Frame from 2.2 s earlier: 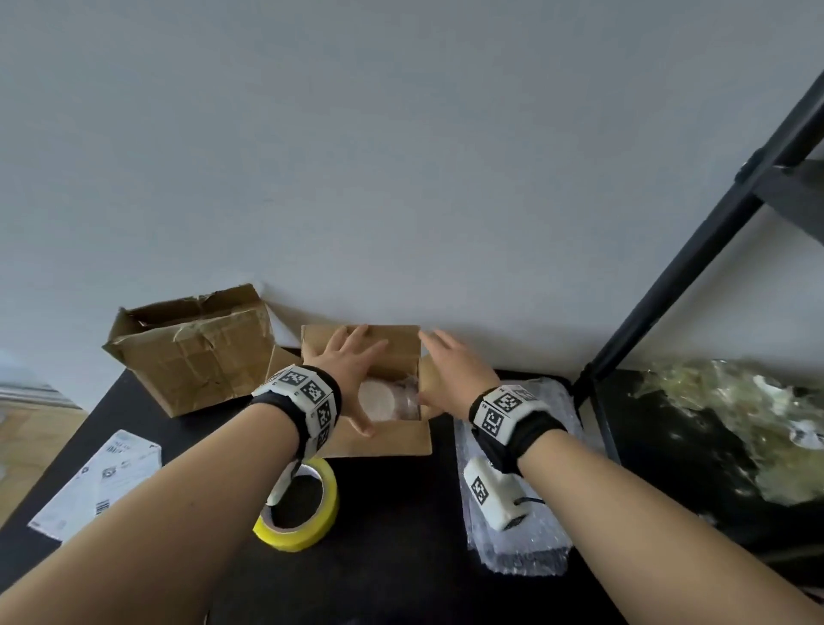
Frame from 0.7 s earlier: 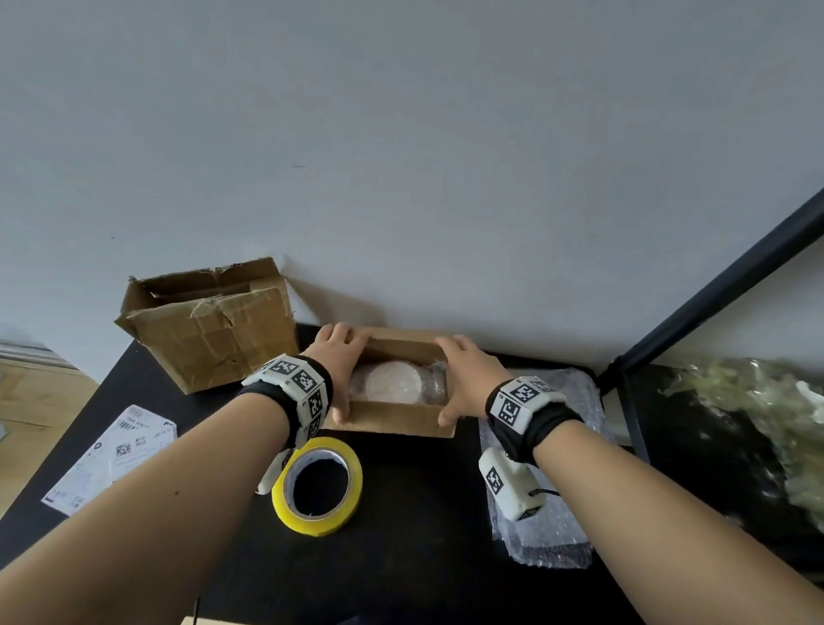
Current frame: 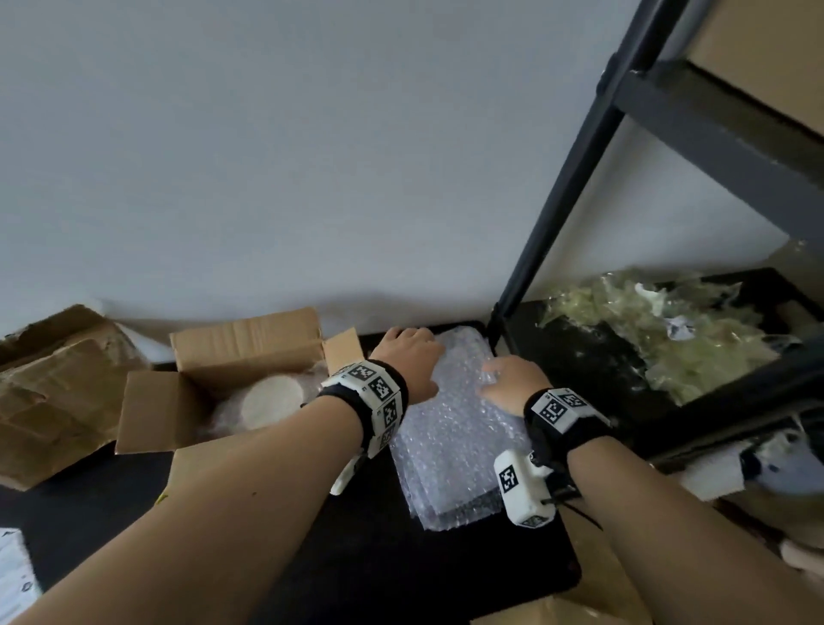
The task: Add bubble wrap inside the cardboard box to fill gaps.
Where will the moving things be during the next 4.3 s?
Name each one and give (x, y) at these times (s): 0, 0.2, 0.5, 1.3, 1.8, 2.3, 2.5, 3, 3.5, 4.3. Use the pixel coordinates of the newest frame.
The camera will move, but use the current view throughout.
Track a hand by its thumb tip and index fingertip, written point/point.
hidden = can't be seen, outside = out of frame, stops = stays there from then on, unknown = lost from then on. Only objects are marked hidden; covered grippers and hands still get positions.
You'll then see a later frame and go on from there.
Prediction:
clear bubble wrap sheet: (448, 423) (448, 423) (441, 432) (452, 333) (388, 301) (324, 280) (308, 290) (230, 357) (258, 391) (261, 381)
left hand: (438, 383)/(442, 348) (445, 379)/(441, 346) (422, 370)/(415, 345) (394, 274)/(407, 260) (312, 219)/(316, 225) (223, 247)/(229, 231) (182, 264)/(179, 246) (130, 343)/(91, 301) (199, 400)/(216, 351) (226, 419)/(234, 369)
right hand: (482, 385)/(485, 373) (489, 381)/(486, 370) (494, 375)/(489, 374) (492, 288)/(486, 299) (419, 243)/(419, 249) (397, 238)/(392, 248) (376, 273)/(390, 297) (330, 341)/(302, 311) (346, 365)/(303, 357) (302, 384)/(303, 380)

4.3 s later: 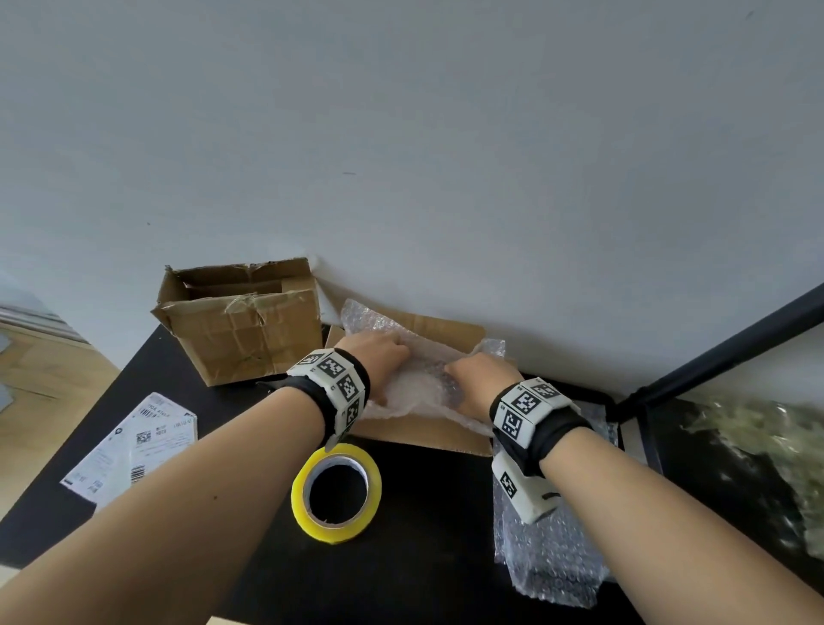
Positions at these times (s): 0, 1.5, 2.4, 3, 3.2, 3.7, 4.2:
clear bubble wrap sheet: (420, 376) (418, 388) stops
left hand: (389, 398)/(403, 357) (396, 382)/(403, 373) (410, 393)/(419, 365) (406, 394)/(412, 369) (398, 392)/(392, 370) (383, 377)/(383, 372) (382, 377)/(380, 379)
right hand: (459, 395)/(455, 390) (452, 391)/(449, 392) (434, 409)/(428, 371) (430, 400)/(438, 392) (471, 409)/(468, 403) (455, 397)/(457, 399) (452, 403)/(451, 402)

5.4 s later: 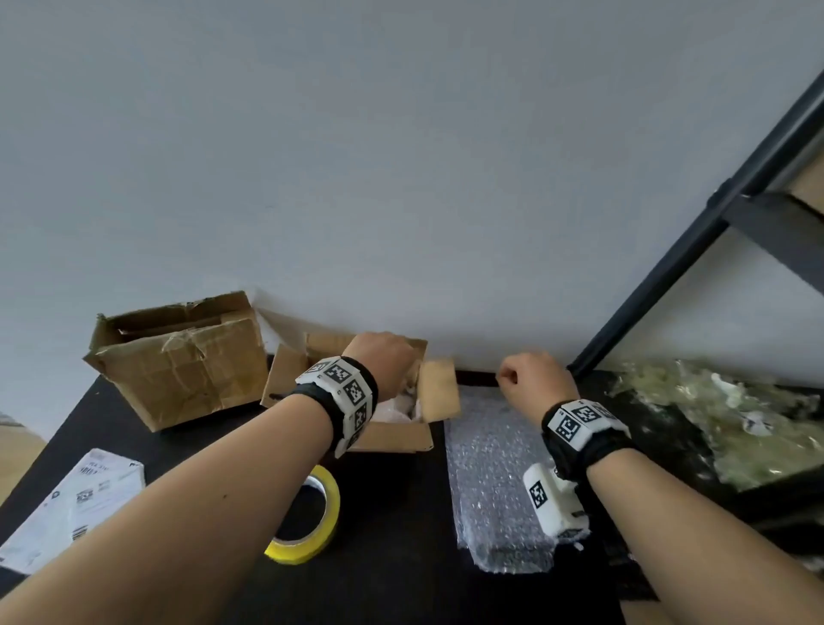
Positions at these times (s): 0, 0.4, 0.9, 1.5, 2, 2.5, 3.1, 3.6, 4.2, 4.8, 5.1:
clear bubble wrap sheet: (502, 477) (502, 477) (502, 477) (518, 440) (560, 375) (534, 319) (448, 286) (450, 310) (463, 332) (441, 379) (437, 380)
left hand: (401, 368)/(407, 363) (508, 390)/(505, 375) (509, 429)/(504, 405) (500, 428)/(497, 406) (524, 347)/(478, 299) (466, 290)/(475, 298) (371, 271)/(384, 276) (378, 276)/(389, 283) (392, 310)/(406, 314) (385, 306)/(410, 309) (435, 358)/(429, 352)
right hand: (503, 374)/(495, 381) (575, 417)/(567, 430) (557, 456)/(558, 441) (572, 418)/(565, 420) (626, 347)/(623, 337) (587, 310)/(590, 307) (490, 366)/(497, 352) (492, 347)/(487, 333) (536, 346)/(525, 339) (511, 344)/(505, 304) (483, 316)/(481, 290)

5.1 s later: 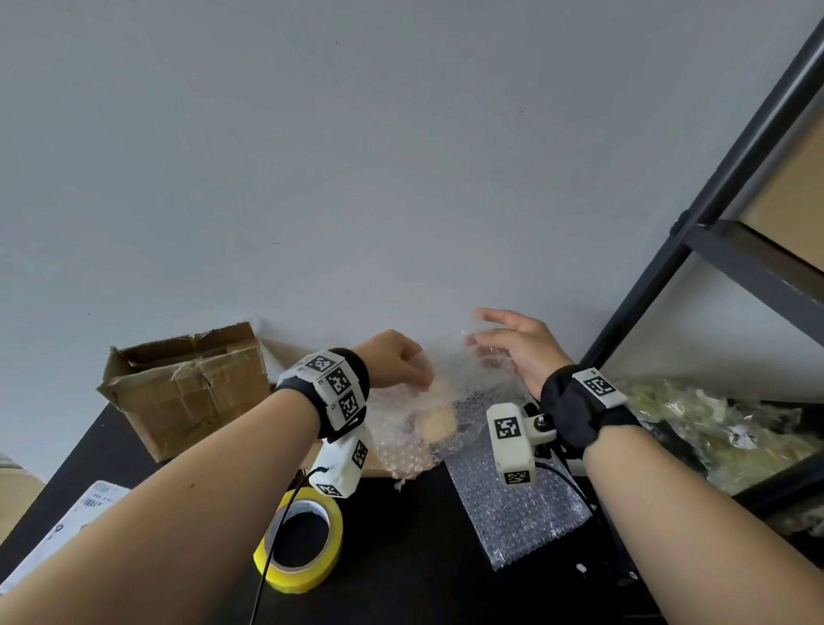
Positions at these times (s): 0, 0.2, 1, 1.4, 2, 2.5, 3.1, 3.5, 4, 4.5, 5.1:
clear bubble wrap sheet: (435, 399) (432, 378) (442, 357) (434, 359) (444, 333) (416, 356) (373, 371) (328, 394) (321, 408) (336, 422) (342, 431)
left hand: (433, 378)/(427, 374) (425, 348)/(423, 351) (397, 332)/(414, 331) (411, 339)/(407, 331) (391, 335)/(402, 321) (400, 321)/(391, 318) (360, 344)/(357, 329) (328, 361)/(321, 345) (315, 393)/(319, 388) (335, 404)/(339, 403) (335, 418)/(335, 418)
right hand: (476, 338)/(473, 314) (484, 315)/(475, 320) (477, 348)/(467, 337) (457, 347)/(468, 337) (482, 350)/(471, 327) (460, 359)/(433, 354) (387, 378)/(389, 363) (342, 418)/(351, 422) (325, 432)/(337, 439) (386, 401)/(379, 411) (387, 432)/(385, 419)

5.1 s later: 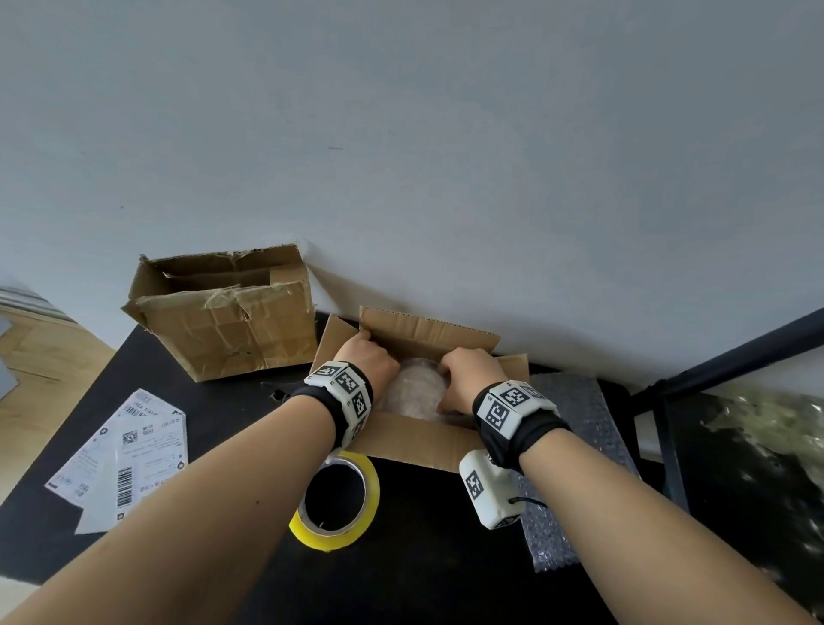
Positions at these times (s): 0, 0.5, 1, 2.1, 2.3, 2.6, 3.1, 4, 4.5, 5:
clear bubble wrap sheet: (573, 464) (573, 464) (573, 464) (568, 458) (593, 439) (648, 400) (683, 379) (457, 378) (443, 348) (439, 357)
left hand: (384, 375)/(384, 373) (403, 357)/(411, 354) (573, 370)/(582, 355) (557, 428)/(528, 388) (575, 411)/(536, 361) (607, 371)/(551, 345) (605, 315)/(600, 321) (362, 292)/(381, 296) (378, 264)/(389, 264) (363, 315)/(377, 274)
right hand: (442, 403)/(441, 385) (477, 364)/(467, 363) (638, 398)/(626, 403) (615, 449)/(610, 448) (648, 423)/(636, 425) (707, 393)/(701, 387) (767, 375)/(759, 342) (554, 333)/(537, 312) (567, 343)/(541, 320) (534, 296)/(517, 325)

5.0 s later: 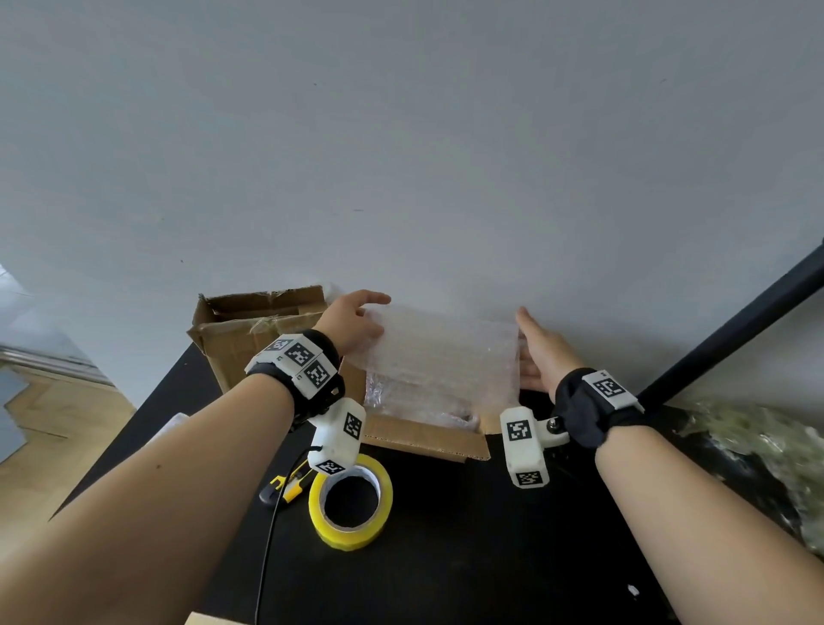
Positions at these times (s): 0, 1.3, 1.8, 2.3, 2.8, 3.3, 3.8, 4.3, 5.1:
clear bubble wrap sheet: (440, 358) (428, 368) (425, 376) (427, 382) (421, 388) stops
left hand: (379, 330)/(390, 300) (389, 312)/(376, 333) (387, 356)/(368, 321) (389, 368)/(398, 360) (386, 377)/(409, 356) (383, 402)/(396, 373) (382, 395)/(388, 385) (385, 401)/(379, 379) (372, 388)/(375, 378)
right hand: (512, 313)/(502, 339) (487, 368)/(492, 326) (497, 377)/(493, 356) (486, 389)/(473, 377) (464, 390)/(455, 391) (470, 412)/(469, 398) (461, 405)/(460, 404) (462, 407)/(469, 393) (464, 404)/(467, 397)

